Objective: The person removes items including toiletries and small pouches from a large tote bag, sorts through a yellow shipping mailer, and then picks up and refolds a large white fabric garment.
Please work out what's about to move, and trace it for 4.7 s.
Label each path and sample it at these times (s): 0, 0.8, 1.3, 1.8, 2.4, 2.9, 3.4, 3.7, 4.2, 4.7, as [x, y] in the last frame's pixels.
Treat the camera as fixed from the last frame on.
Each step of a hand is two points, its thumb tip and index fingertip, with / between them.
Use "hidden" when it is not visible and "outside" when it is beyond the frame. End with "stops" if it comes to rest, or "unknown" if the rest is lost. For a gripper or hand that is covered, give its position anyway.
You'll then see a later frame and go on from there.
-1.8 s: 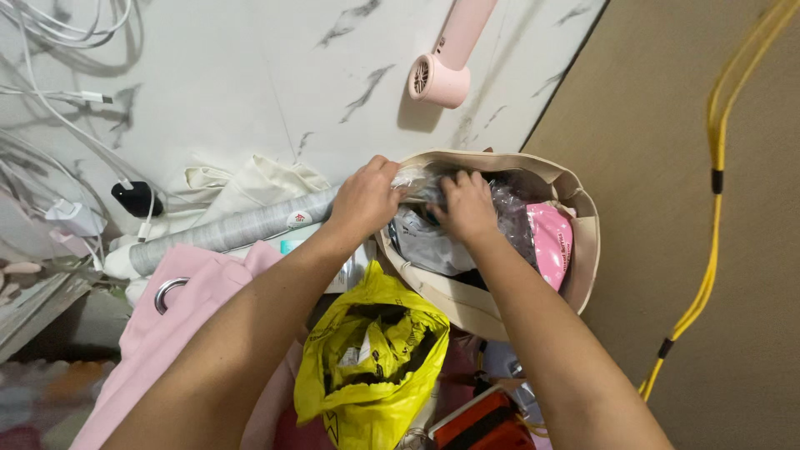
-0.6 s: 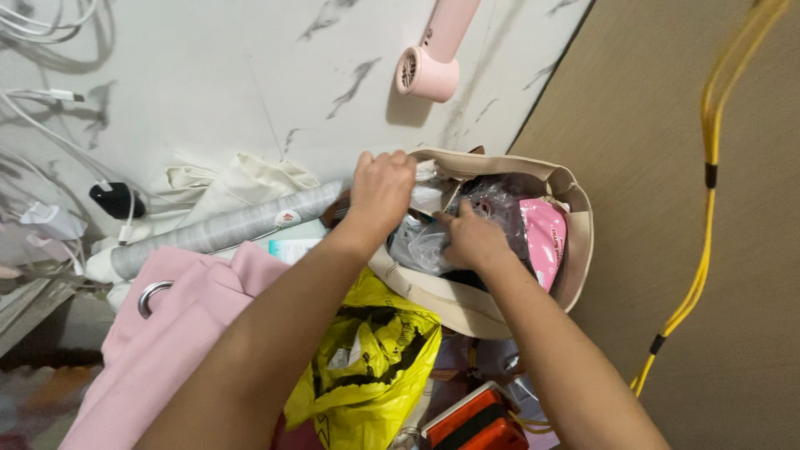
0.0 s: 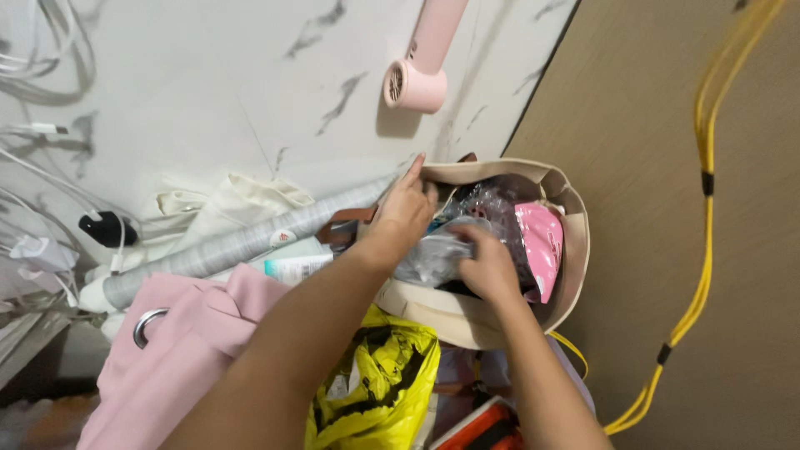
beige tote bag: [481, 254] [456, 299] stops
yellow shipping mailer: [372, 381] [372, 381] [372, 381] [363, 418] [363, 388] [369, 375] [362, 387] [346, 405] [347, 409] [345, 418]
crumpled clear plastic wrapper: [435, 259] [444, 270] [372, 293] [369, 387] [360, 376] [357, 356] [327, 385] [305, 421] stops
frosted plastic bag with black trim: hidden hidden hidden [423, 297] [423, 297] [423, 297] [423, 297] [431, 279] [450, 289] [472, 294]
left hand: [422, 210]/[428, 183] [423, 261]/[424, 239] [309, 242]/[317, 238] [358, 396]/[364, 389] [350, 348]/[349, 340] [361, 375]/[368, 351] [356, 371]/[358, 355] [359, 334]/[362, 324] [390, 321]/[389, 315] [415, 330]/[423, 264]
right hand: [460, 256]/[452, 227] [474, 267]/[471, 250] [469, 276]/[458, 273] [394, 353]/[395, 334] [376, 347]/[401, 325] [365, 410]/[360, 385] [406, 332]/[407, 320] [426, 300]/[436, 256] [456, 323]/[473, 296] [516, 264]/[497, 256]

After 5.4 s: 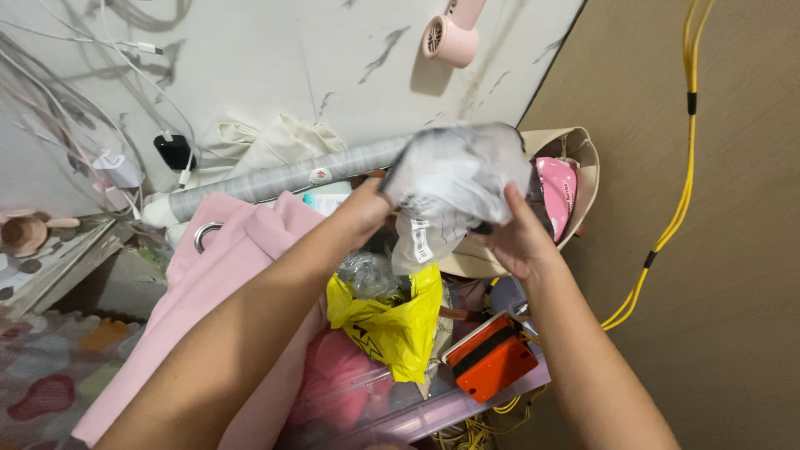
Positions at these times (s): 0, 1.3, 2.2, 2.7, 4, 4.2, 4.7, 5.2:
beige tote bag: [538, 200] [538, 200] [538, 200] [538, 200] [495, 184] [498, 187] [506, 194] [499, 194]
yellow shipping mailer: [388, 312] [391, 325] [397, 301] [357, 284] [370, 274] [370, 274] [370, 274] [367, 293]
frosted plastic bag with black trim: [456, 185] [415, 222] [396, 276] [368, 248] stops
white paper slip: hidden hidden [447, 210] [447, 210] [447, 210] [427, 177] [490, 159] [369, 192]
left hand: [412, 176]/[422, 183] [375, 248]/[370, 228] [373, 281]/[383, 269] [308, 221]/[312, 217] [392, 196]/[413, 146] [388, 191]/[416, 147] [427, 188]/[419, 156] [342, 193]/[358, 168]
right hand: [511, 187]/[484, 181] [408, 268]/[411, 240] [410, 289]/[422, 263] [406, 293]/[401, 282] [434, 220]/[457, 178] [452, 206]/[457, 191] [498, 172]/[487, 163] [398, 253]/[398, 238]

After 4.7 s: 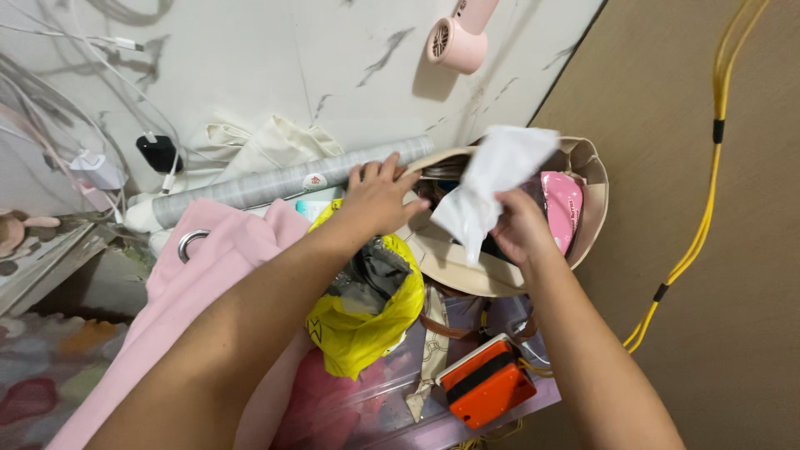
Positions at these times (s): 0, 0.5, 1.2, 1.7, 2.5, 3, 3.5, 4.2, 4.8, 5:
beige tote bag: [506, 219] [499, 218] [499, 218] [499, 218] [497, 217] [491, 225] [494, 229] [499, 252] stops
yellow shipping mailer: [365, 300] [359, 316] [361, 297] [371, 299] [370, 307] stops
white paper slip: [492, 185] [362, 231] hidden hidden hidden hidden hidden hidden hidden hidden
clear plastic bag of small garments: [515, 214] [515, 214] [515, 214] [515, 214] [515, 214] [515, 214] [499, 195] [465, 214] [437, 209] [462, 215]
small black cloth: hidden hidden hidden hidden [463, 221] [463, 221] [463, 221] [440, 283] [458, 230] [433, 251]
left hand: [424, 207]/[417, 172] [334, 213]/[352, 188] [361, 263]/[355, 248] [424, 238]/[435, 229] [390, 168]/[417, 139] [377, 184]/[406, 152] [394, 185]/[409, 168] [415, 237]/[420, 208] [428, 232]/[439, 200] [425, 236]/[438, 201]
right hand: [498, 193]/[487, 182] [392, 275]/[392, 258] [377, 296]/[380, 245] [398, 291]/[384, 262] [451, 288]/[448, 263] [456, 251]/[457, 198] [502, 221]/[492, 202] [461, 296]/[450, 278] [504, 234]/[507, 216] [461, 262]/[446, 235]

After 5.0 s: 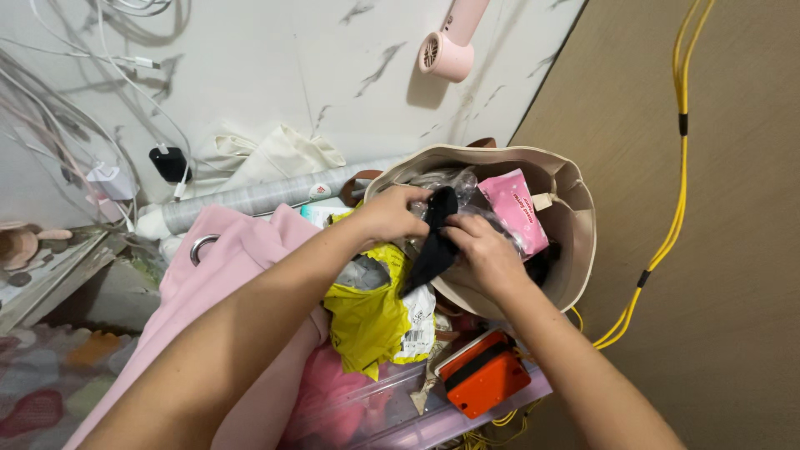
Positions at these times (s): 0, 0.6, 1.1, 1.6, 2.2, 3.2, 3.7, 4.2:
beige tote bag: [488, 231] [488, 231] [488, 231] [488, 231] [477, 234] [484, 223] [480, 220] [502, 216]
clear plastic bag of small garments: [456, 202] [446, 212] [439, 214] [387, 180] [252, 210] stops
small black cloth: [432, 244] [443, 218] [436, 221] [370, 214] [251, 251] [257, 240] stops
pink wet wipes pack: [514, 211] [514, 211] [514, 211] [514, 211] [514, 211] [476, 205] [476, 211] [488, 212]
left hand: [425, 231]/[436, 199] [418, 230]/[426, 197] [422, 217]/[403, 175] [367, 158]/[375, 131] [302, 211]/[325, 173] [448, 252]/[444, 206] [468, 231]/[436, 180] [459, 213]/[464, 209]
right hand: [460, 254]/[444, 229] [449, 252]/[465, 253] [475, 186]/[474, 184] [364, 193]/[357, 160] [536, 226]/[551, 220] [538, 220]/[546, 218] [524, 275]/[527, 265] [526, 238]/[499, 227]

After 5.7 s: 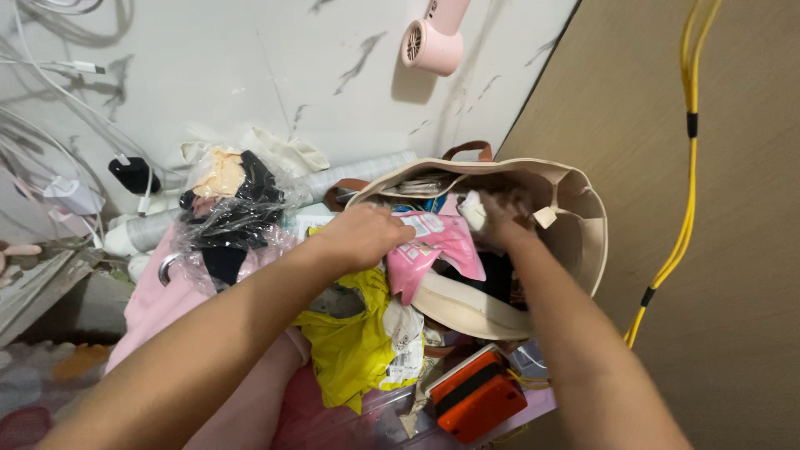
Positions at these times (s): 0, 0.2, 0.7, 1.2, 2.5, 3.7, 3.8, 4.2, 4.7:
clear plastic bag of small garments: [232, 215] [232, 215] [232, 215] [232, 215] [222, 231] [240, 219] stops
pink wet wipes pack: [431, 250] [432, 248] [418, 257] [418, 257] [418, 257] [479, 195] [498, 218] stops
cream fluffy cloth: [472, 210] [479, 200] [448, 177] [250, 192] [231, 203] [271, 212] stops
small blue packet: [428, 204] [428, 204] [428, 204] [428, 204] [428, 204] [428, 204] [428, 204] [439, 224] [423, 216]
left hand: [387, 242]/[398, 239] [382, 242]/[394, 238] [425, 182]/[413, 159] [269, 199]/[257, 158] [240, 233]/[229, 208] [385, 247]/[385, 233] [384, 239]/[396, 214] [374, 224]/[393, 197] [422, 221]/[417, 193]
right hand: [474, 233]/[485, 197] [488, 216]/[495, 193] [474, 160]/[445, 160] [296, 221]/[296, 177] [260, 218]/[231, 194] [491, 222]/[483, 207] [466, 234]/[455, 220] [451, 243]/[448, 212] [430, 210]/[429, 206]

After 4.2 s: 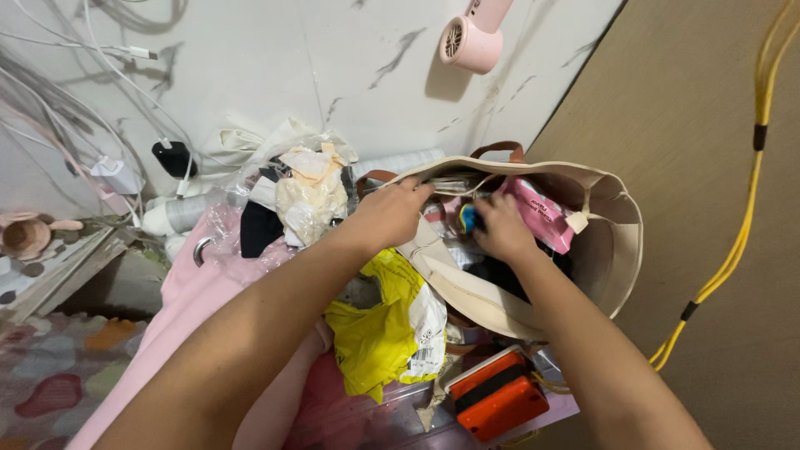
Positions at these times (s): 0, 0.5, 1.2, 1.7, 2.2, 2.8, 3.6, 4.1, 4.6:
beige tote bag: [512, 247] [513, 242] [499, 232] [502, 227] [512, 233] stops
yellow shipping mailer: [385, 325] [385, 325] [385, 325] [385, 325] [385, 325] [385, 325] [377, 315] [398, 319] [365, 320]
small blue packet: [469, 217] [458, 208] [464, 175] [467, 157] [449, 171] stops
flat pink card in clear sleeve: [471, 210] [471, 210] [471, 210] [471, 210] [470, 208] [469, 194] [282, 235] [363, 306] [347, 298]
left hand: [410, 213]/[430, 187] [458, 213]/[454, 185] [474, 169]/[487, 154] [448, 168]/[449, 161] [442, 196]/[449, 183] [447, 199]/[443, 178] [275, 239]/[266, 212] [357, 303]/[356, 288] [353, 256]/[356, 249]
right hand: [481, 237]/[479, 205] [466, 202]/[463, 198] [481, 218]/[475, 180] [472, 212]/[476, 177] [475, 226]/[458, 197] [481, 207]/[476, 186] [384, 289]/[387, 262] [422, 235]/[413, 218] [370, 247]/[367, 241]

